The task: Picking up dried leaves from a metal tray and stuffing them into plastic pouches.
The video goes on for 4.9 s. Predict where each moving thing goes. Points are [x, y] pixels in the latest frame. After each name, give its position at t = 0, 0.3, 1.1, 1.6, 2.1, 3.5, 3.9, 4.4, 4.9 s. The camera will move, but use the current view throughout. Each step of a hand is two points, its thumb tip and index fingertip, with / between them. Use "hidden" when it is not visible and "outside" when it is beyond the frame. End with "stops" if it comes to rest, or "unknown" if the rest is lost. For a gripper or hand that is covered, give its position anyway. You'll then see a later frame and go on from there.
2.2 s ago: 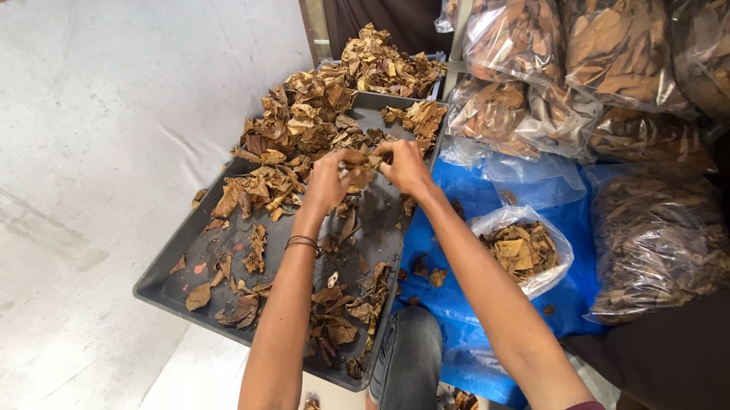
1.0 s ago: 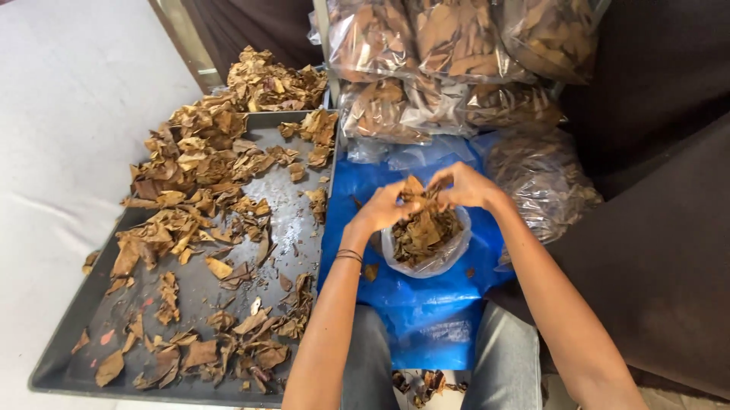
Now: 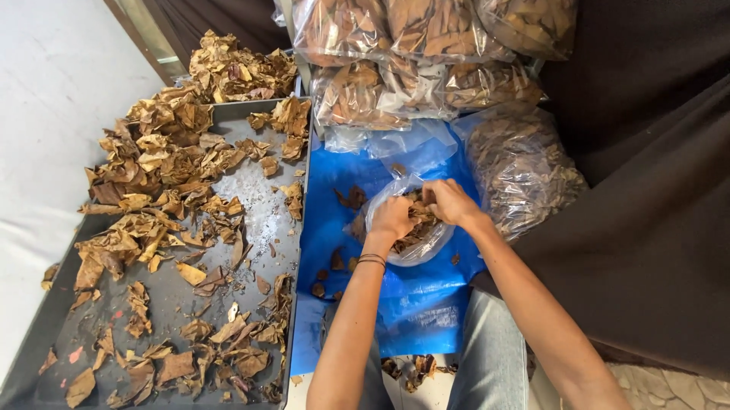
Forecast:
handful of dried tan leaves: [130, 237] [130, 237] [130, 237] [130, 237] [130, 237] [130, 237] [183, 221] [158, 235] [177, 241]
left hand: [417, 220]/[411, 207] [426, 215]/[419, 205] [415, 227]/[410, 223] [413, 231]/[407, 224] [412, 233]/[407, 226] [262, 192]/[270, 186] [160, 222]/[151, 204] [123, 259]/[118, 243] [137, 254]/[143, 237]
right hand: [429, 209]/[427, 204] [439, 214]/[435, 214] [424, 224]/[429, 217] [425, 223]/[425, 223] [419, 226]/[426, 216] [284, 191]/[282, 194] [213, 215]/[200, 205] [180, 231]/[166, 219] [176, 241]/[162, 227]

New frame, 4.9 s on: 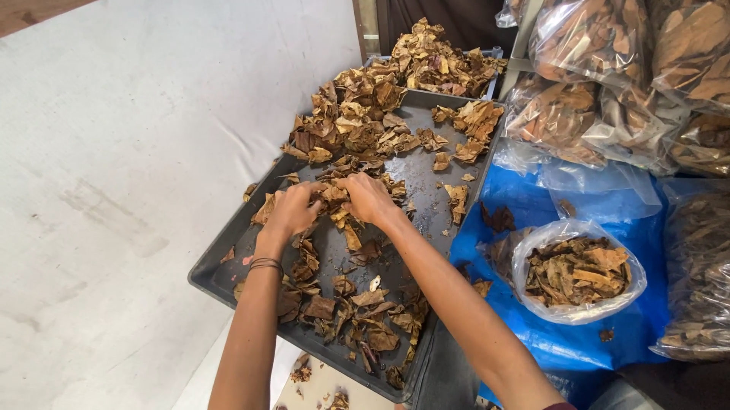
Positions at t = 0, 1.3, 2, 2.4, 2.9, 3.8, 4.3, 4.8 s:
open clear plastic pouch: [577, 272] [577, 272] [577, 272] [577, 272] [577, 272] [577, 272] [554, 277] [559, 274]
handful of dried tan leaves: [331, 198] [338, 189] [388, 173] [432, 155] [551, 175] [571, 264] [561, 270] [544, 269]
left hand: [316, 201]/[323, 188] [330, 201]/[334, 181] [381, 181]/[390, 161] [431, 163]/[443, 144] [545, 186]/[554, 163] [589, 257]/[563, 237] [521, 250]/[517, 239] [524, 232]/[528, 235]
right hand: [347, 201]/[339, 185] [356, 195]/[344, 181] [415, 172]/[398, 157] [466, 167]/[449, 156] [585, 190]/[579, 185] [602, 258]/[592, 253] [580, 261]/[574, 251] [547, 253]/[542, 249]

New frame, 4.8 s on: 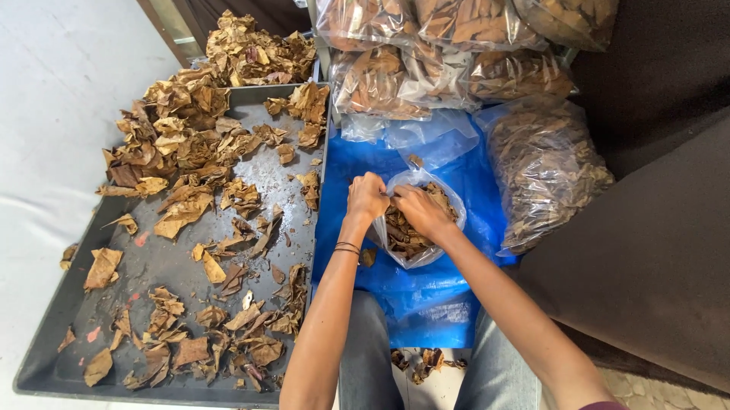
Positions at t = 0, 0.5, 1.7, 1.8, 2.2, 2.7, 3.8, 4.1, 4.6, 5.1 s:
left hand: [379, 194]/[383, 196] [381, 191]/[378, 189] [388, 203]/[377, 207] [386, 204]/[375, 208] [388, 202]/[376, 206] [383, 206]/[373, 203] [374, 213]/[374, 210] stops
right hand: [403, 206]/[398, 204] [400, 196]/[391, 196] [395, 201]/[396, 203] [396, 203]/[399, 207] [394, 216]/[389, 199] [398, 233]/[401, 214] [383, 225]/[384, 227] [385, 226]/[386, 224] [392, 234]/[396, 196] [418, 218]/[413, 201]

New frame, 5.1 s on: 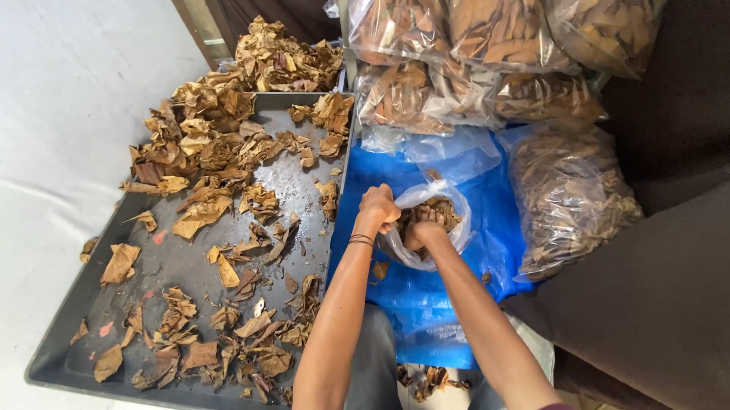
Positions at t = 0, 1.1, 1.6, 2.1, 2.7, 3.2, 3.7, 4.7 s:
handful of dark leaf scraps: [260, 344] [260, 344] [260, 344] [249, 332] [227, 330] [216, 327] [221, 346] [231, 330]
left hand: [392, 217]/[387, 214] [391, 209]/[378, 203] [302, 240]/[299, 227] [248, 342]/[249, 314] [220, 343]/[226, 323] [200, 345]/[199, 315] [219, 353]/[221, 335] [230, 346]/[225, 323]
right hand: [433, 228]/[429, 210] [406, 221]/[412, 206] [323, 253]/[311, 250] [293, 327]/[271, 312] [249, 326]/[243, 317] [248, 306]/[236, 294] [247, 367]/[235, 330] [251, 312]/[245, 314]

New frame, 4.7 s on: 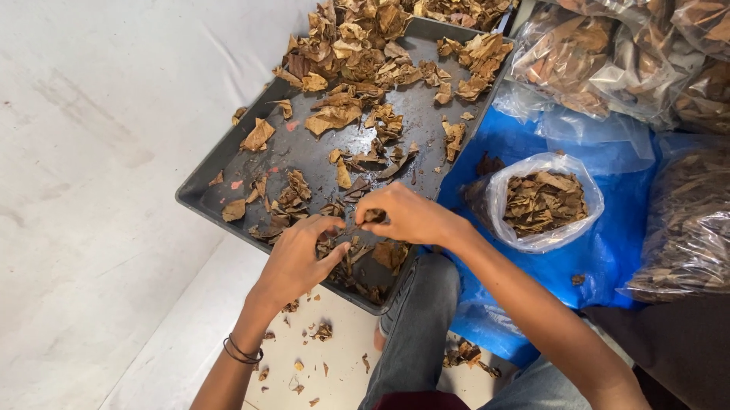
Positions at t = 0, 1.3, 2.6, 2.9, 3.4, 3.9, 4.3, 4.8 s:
handful of dark leaf scraps: [354, 231] [561, 204] hidden hidden hidden hidden hidden hidden
few brown leaf fragments: hidden hidden [440, 250] [435, 247] [444, 243] [465, 246] [530, 229] [550, 219]
left hand: [344, 245]/[341, 225] [533, 213]/[552, 186] [439, 257]/[443, 237] [438, 259]/[440, 239] [440, 259]/[437, 259] [463, 262]/[467, 262] [526, 243]/[531, 248] [546, 230]/[554, 217]
right hand: [366, 225]/[361, 224] [571, 211]/[564, 188] [460, 258]/[454, 237] [460, 252]/[447, 229] [456, 251]/[449, 234] [471, 260]/[466, 249] [542, 239]/[536, 226] [567, 223]/[561, 204]

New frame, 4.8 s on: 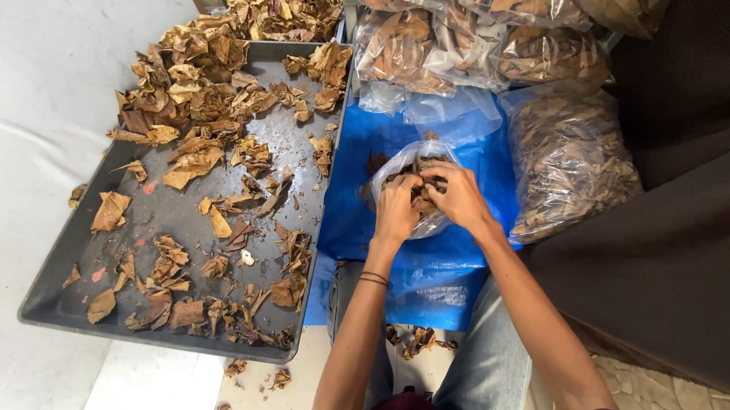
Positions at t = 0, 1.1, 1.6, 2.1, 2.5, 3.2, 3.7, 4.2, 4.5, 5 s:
small bunch of dried leaf pieces: [290, 274] [290, 274] [290, 274] [275, 263] [272, 265] [247, 251] [232, 239] [246, 219] [294, 187] [399, 154]
left hand: [419, 198]/[421, 185] [373, 192]/[371, 160] [250, 248]/[250, 224] [277, 281]/[269, 263] [266, 274]/[263, 258] [237, 250]/[240, 246] [234, 247]/[217, 229] [247, 229]/[232, 205] [293, 191]/[282, 167] [396, 164]/[389, 138]
right hand: [430, 187]/[420, 172] [383, 153]/[374, 141] [279, 230]/[267, 215] [285, 259]/[276, 237] [283, 255]/[273, 245] [264, 249]/[254, 247] [250, 238]/[235, 228] [264, 222]/[244, 205] [310, 190]/[296, 169] [411, 158]/[401, 140]

